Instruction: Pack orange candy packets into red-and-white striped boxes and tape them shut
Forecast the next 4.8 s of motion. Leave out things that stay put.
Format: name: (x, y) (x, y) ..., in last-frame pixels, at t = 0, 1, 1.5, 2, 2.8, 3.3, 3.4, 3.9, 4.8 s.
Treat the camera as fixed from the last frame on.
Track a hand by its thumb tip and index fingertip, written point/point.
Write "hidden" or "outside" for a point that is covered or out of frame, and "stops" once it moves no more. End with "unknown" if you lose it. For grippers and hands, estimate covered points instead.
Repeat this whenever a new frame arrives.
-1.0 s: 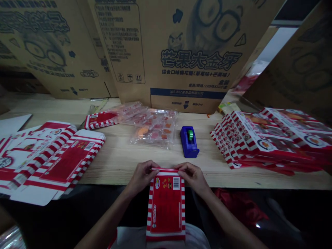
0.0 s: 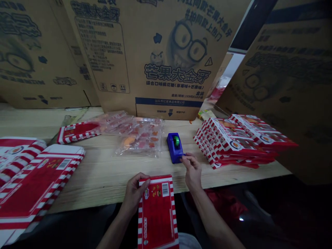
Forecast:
red-and-white striped box: (157, 213) (128, 224) (127, 220) (116, 208) (120, 188) (115, 194) (115, 195) (114, 186) (123, 185)
clear packet of orange candy: (140, 139) (140, 139) (140, 139) (140, 139) (140, 135) (140, 144) (144, 150) (177, 187) (171, 186)
left hand: (151, 180)/(148, 182) (152, 183)/(150, 183) (132, 178)/(132, 177) (82, 193)/(78, 194) (119, 221)/(135, 171) (116, 226)/(133, 175) (113, 223)/(132, 176) (124, 202)/(131, 167) (133, 208)/(141, 169)

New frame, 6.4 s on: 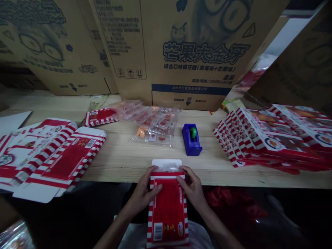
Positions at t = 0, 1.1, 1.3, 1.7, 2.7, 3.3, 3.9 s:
red-and-white striped box: (168, 206) (167, 212) (166, 214) (168, 212) (167, 212) (168, 208) (170, 211)
left hand: (160, 184)/(158, 169) (156, 179)/(159, 173) (158, 179)/(156, 186) (162, 175)/(162, 175) (164, 179)/(164, 183) (165, 176)/(162, 178) (167, 182)/(164, 176)
right hand: (178, 176)/(178, 170) (180, 177)/(178, 180) (176, 179)/(179, 181) (176, 172)/(175, 171) (180, 179)/(181, 178) (196, 143)/(196, 145) (198, 155)/(198, 159)

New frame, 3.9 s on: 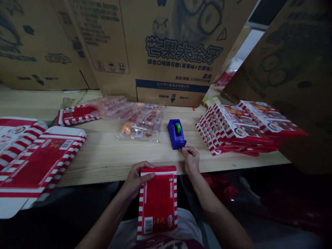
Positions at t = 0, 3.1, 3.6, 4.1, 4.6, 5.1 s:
red-and-white striped box: (158, 201) hidden (239, 118) stops
red-and-white striped box: (37, 165) (6, 160) (137, 165) (154, 164) (150, 188) (152, 189)
left hand: (154, 175)/(152, 171) (49, 160)/(2, 133) (140, 168)/(127, 145) (144, 171)/(144, 174) (137, 163)/(134, 148) (142, 157)/(141, 158)

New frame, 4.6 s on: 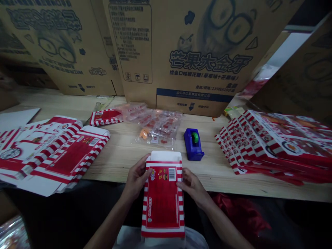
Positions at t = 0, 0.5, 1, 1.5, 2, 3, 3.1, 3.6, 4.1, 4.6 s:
red-and-white striped box: (163, 197) (165, 198) (165, 199) (167, 202) (168, 204) (166, 200) (166, 198) (142, 199) (143, 209) (142, 187)
left hand: (153, 168)/(150, 153) (157, 163)/(156, 163) (158, 167)/(157, 167) (160, 169)/(160, 170) (161, 174)/(162, 171) (162, 169)/(160, 167) (162, 167)/(160, 165) (164, 171)/(164, 169) (168, 180)/(167, 178) (135, 154)/(135, 150)
right hand: (178, 181)/(175, 172) (180, 166)/(179, 166) (179, 167)/(178, 168) (179, 169)/(178, 167) (182, 174)/(183, 176) (201, 158)/(198, 160) (201, 160)/(199, 163) (180, 174)/(183, 179) (165, 187)/(169, 179) (157, 166)/(155, 168)

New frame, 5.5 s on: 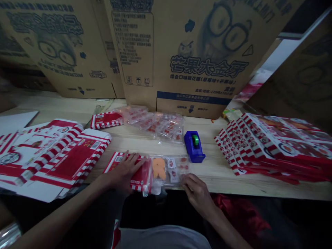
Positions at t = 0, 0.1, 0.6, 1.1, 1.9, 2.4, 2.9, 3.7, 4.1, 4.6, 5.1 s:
red-and-white striped box: (128, 172) (125, 174) (113, 187) (119, 181) (126, 179) (141, 182) (160, 196) (167, 210) (165, 211) stops
clear packet of orange candy: (169, 171) (169, 177) (168, 170) (165, 169) (162, 171) hidden hidden hidden hidden hidden hidden
left hand: (130, 189)/(145, 160) (129, 191)/(142, 162) (123, 198)/(126, 167) (129, 191)/(127, 163) (133, 195)/(138, 165) (147, 197)/(153, 166) (155, 181)/(143, 160) (161, 183)/(156, 186) (155, 179)/(153, 168) (155, 181)/(156, 180) (155, 177)/(155, 179)
right hand: (186, 183)/(183, 190) (189, 187)/(186, 194) (174, 184)/(175, 190) (151, 151)/(146, 152) (174, 157)/(171, 153) (164, 184)/(164, 170) (175, 175)/(181, 168) (181, 179)/(184, 186) (176, 178)/(174, 177) (174, 179)/(174, 178) (173, 176)/(178, 180)

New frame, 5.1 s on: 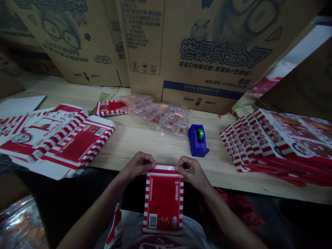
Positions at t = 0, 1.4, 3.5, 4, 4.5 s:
red-and-white striped box: (164, 200) (167, 200) (226, 152) outside hidden
left hand: (157, 166)/(156, 168) (163, 169)/(164, 169) unknown

